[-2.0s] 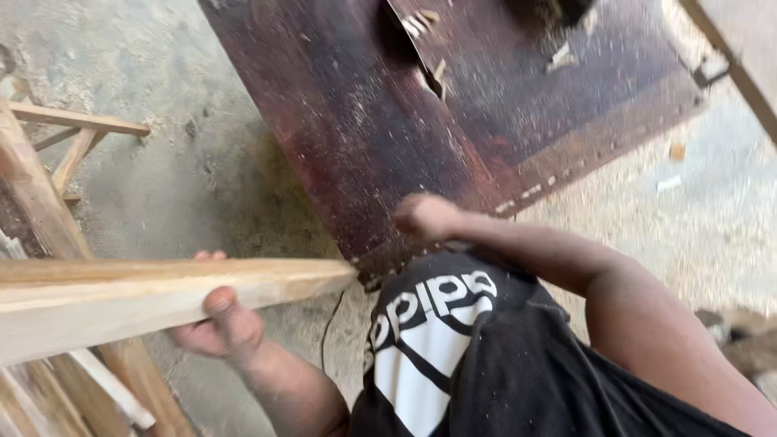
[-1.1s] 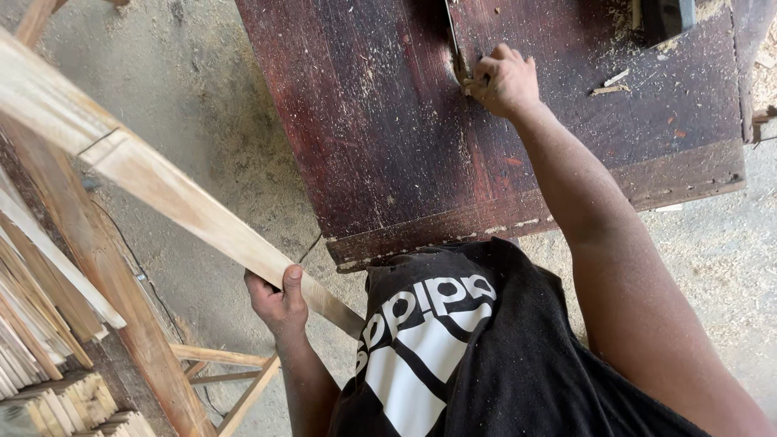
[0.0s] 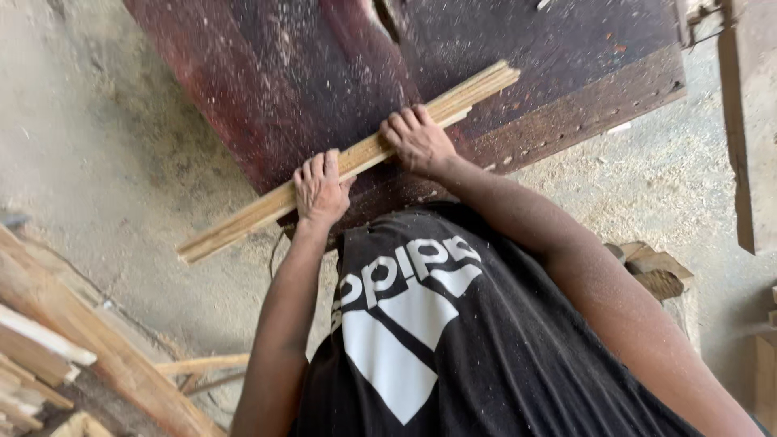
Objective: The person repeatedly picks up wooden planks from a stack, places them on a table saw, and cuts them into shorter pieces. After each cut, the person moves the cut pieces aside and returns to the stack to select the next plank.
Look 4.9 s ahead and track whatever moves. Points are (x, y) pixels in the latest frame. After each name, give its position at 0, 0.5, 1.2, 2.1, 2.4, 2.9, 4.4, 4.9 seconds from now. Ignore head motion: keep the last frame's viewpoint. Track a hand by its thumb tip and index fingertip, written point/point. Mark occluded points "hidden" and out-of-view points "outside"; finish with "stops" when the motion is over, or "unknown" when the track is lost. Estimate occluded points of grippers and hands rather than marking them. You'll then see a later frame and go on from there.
bundle of wooden slats: (352, 161) (339, 136) (334, 143) (269, 93) (263, 86) (257, 81) (240, 59) (217, 65)
left hand: (355, 174)/(335, 144) (330, 160)/(313, 119) (369, 141)/(350, 103) (319, 84)/(294, 46) (316, 78)/(288, 38) (313, 70)/(288, 31) (303, 46)/(272, 2) (291, 32)/outside
right hand: (397, 142)/(384, 115) (370, 127)/(364, 103) (441, 95)/(423, 44) (417, 10)/outside (411, 6)/outside outside outside outside

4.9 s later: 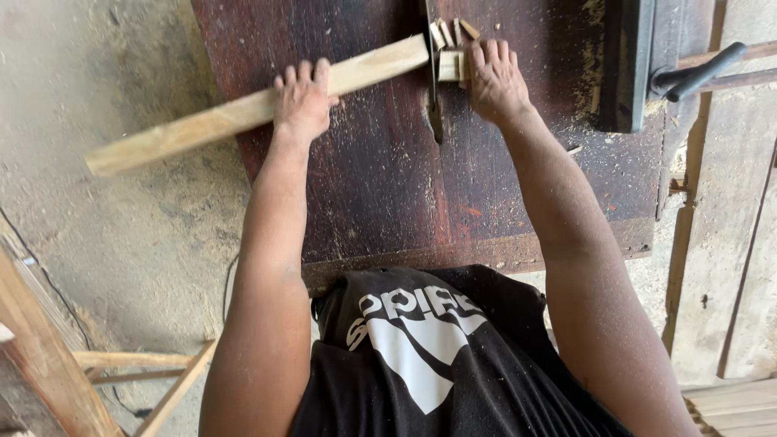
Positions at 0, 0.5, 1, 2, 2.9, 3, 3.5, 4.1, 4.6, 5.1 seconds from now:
bundle of wooden slats: (265, 107) (277, 226) (285, 292) (66, 373) outside outside outside outside stops
bunch of short wood offcuts: (461, 66) (544, 205) hidden hidden hidden hidden hidden hidden hidden hidden
left hand: (343, 99)/(325, 52) (323, 205)/(293, 174) (294, 271)/(263, 252) (161, 433)/(174, 412) outside outside outside outside (14, 302)/outside outside
right hand: (460, 74)/(472, 30) (559, 210)/(578, 191) (425, 257)/(430, 213) (49, 377)/(59, 367) outside outside outside (21, 274)/(36, 247) (43, 273)/(56, 253) outside/(30, 265)

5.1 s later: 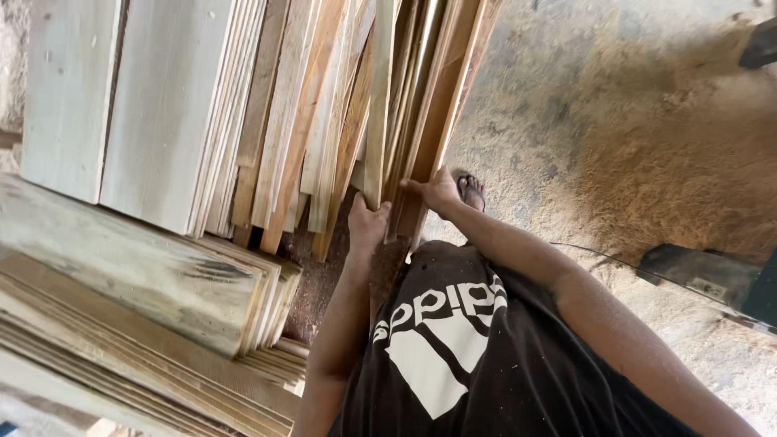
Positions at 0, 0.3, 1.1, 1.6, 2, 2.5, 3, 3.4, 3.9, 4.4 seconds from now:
single wooden slat: (380, 91) (399, 95) (388, 58) (371, 46) (422, 59) (401, 81) (406, 69) (405, 69) (422, 80) (419, 78)
bundle of wooden slats: (443, 97) (451, 105) (455, 55) (464, 66) (457, 75) (449, 99) (453, 71) (460, 76) (466, 90) (468, 89)
left hand: (387, 201)/(372, 192) (384, 200)/(364, 194) (396, 190)/(384, 184) (370, 186)/(367, 182) (410, 185)/(399, 180) (409, 190)/(402, 178) (396, 188)/(379, 172) (402, 196)/(401, 189) (418, 193)/(390, 183) (408, 191)/(390, 183)
right hand: (404, 183)/(438, 171) (427, 179)/(435, 176) (420, 162)/(418, 169) (435, 166)/(424, 166) (436, 156)/(416, 161) (427, 161)/(430, 186) (422, 146)/(427, 157) (413, 160)/(432, 159) (430, 163)/(425, 165) (426, 168)/(428, 172)

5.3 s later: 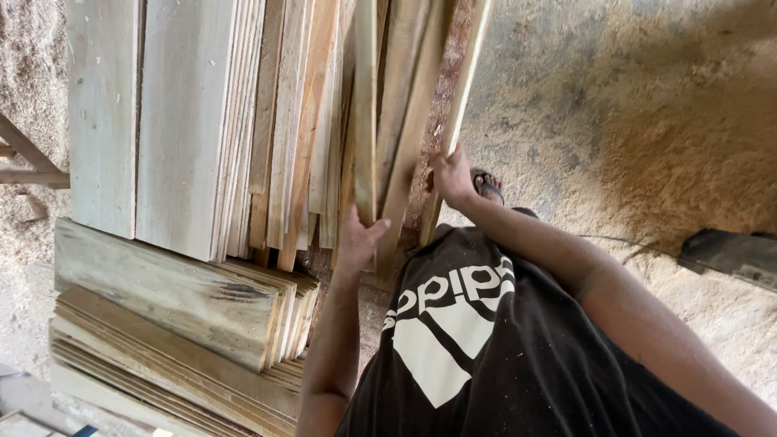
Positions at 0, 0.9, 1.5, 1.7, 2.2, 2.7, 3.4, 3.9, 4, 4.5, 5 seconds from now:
single wooden slat: (365, 97) (249, 163) (400, 108) (298, 122) (299, 138) (462, 108) outside hidden hidden hidden hidden
bundle of wooden slats: (437, 103) (419, 102) (433, 101) (413, 104) (427, 138) (575, 148) outside outside outside outside outside
left hand: (387, 219)/(372, 207) (343, 274)/(326, 268) (393, 252)/(368, 237) (382, 258)/(362, 245) (387, 285)/(368, 268) (478, 306)/(453, 283) outside outside outside outside unknown
right hand: (435, 159)/(442, 152) (411, 146)/(420, 128) (382, 166)/(387, 166) (375, 164)/(384, 168) (420, 173)/(412, 177) (532, 207)/(510, 177) outside outside outside outside outside

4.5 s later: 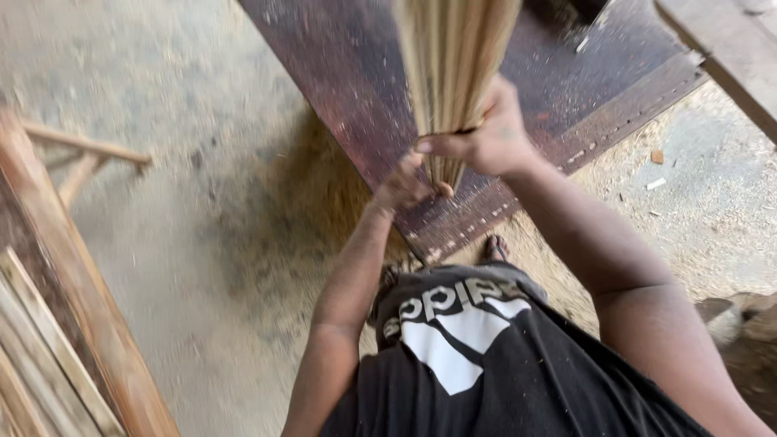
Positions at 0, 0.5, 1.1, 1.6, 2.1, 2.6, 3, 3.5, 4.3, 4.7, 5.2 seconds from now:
bundle of wooden slats: (452, 79) (402, 85) (307, 75) (418, 212) (418, 208) (417, 210) (414, 215) (427, 213) (423, 205) (410, 203) (400, 204)
left hand: (457, 194)/(453, 147) (447, 83)/(421, 49) (309, 56)/(292, 35) (344, 223)/(348, 236) (362, 248)/(330, 247) (375, 251)/(359, 229) (392, 249)/(378, 217) (409, 237)/(396, 211) (432, 219)/(413, 199) (412, 209)/(406, 199) (416, 207)/(412, 192)
right hand: (420, 143)/(427, 101) (409, 171)/(412, 117) (413, 159)/(385, 124) (430, 214)/(416, 190) (436, 211)/(417, 190) (450, 202)/(441, 179) (465, 196)/(459, 179) (480, 191)/(464, 179) (491, 178)/(488, 158) (490, 175)/(483, 151) (485, 173)/(476, 146)

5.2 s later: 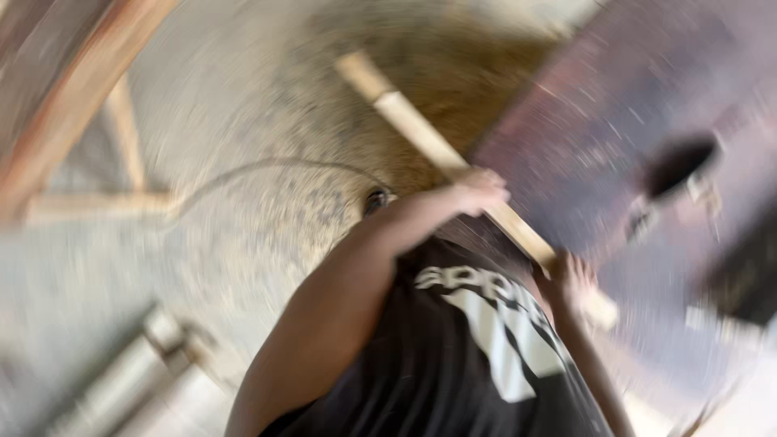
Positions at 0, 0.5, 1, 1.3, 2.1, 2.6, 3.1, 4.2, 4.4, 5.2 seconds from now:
bundle of wooden slats: (477, 188) (485, 208) (507, 138) (509, 132) (524, 123) (529, 116) (532, 111) (510, 11) (470, 12) (644, 196)
left hand: (480, 206)/(495, 198) (452, 195)/(472, 175) (455, 117)/(484, 90) (457, 104)/(475, 87) (468, 90)/(485, 72) (475, 88)/(488, 68) (478, 86)/(494, 66) (507, 78)/(569, 65) (659, 246)/outside (688, 293)/(705, 221)
right hand: (530, 264)/(557, 249) (521, 245)/(539, 230) (544, 177)/(557, 167) (550, 172)/(565, 161) (565, 159)/(580, 149) (567, 157)/(588, 144) (574, 154)/(594, 140) (474, 147)/(527, 111) (498, 163)/(547, 135) (542, 209)/(587, 180)

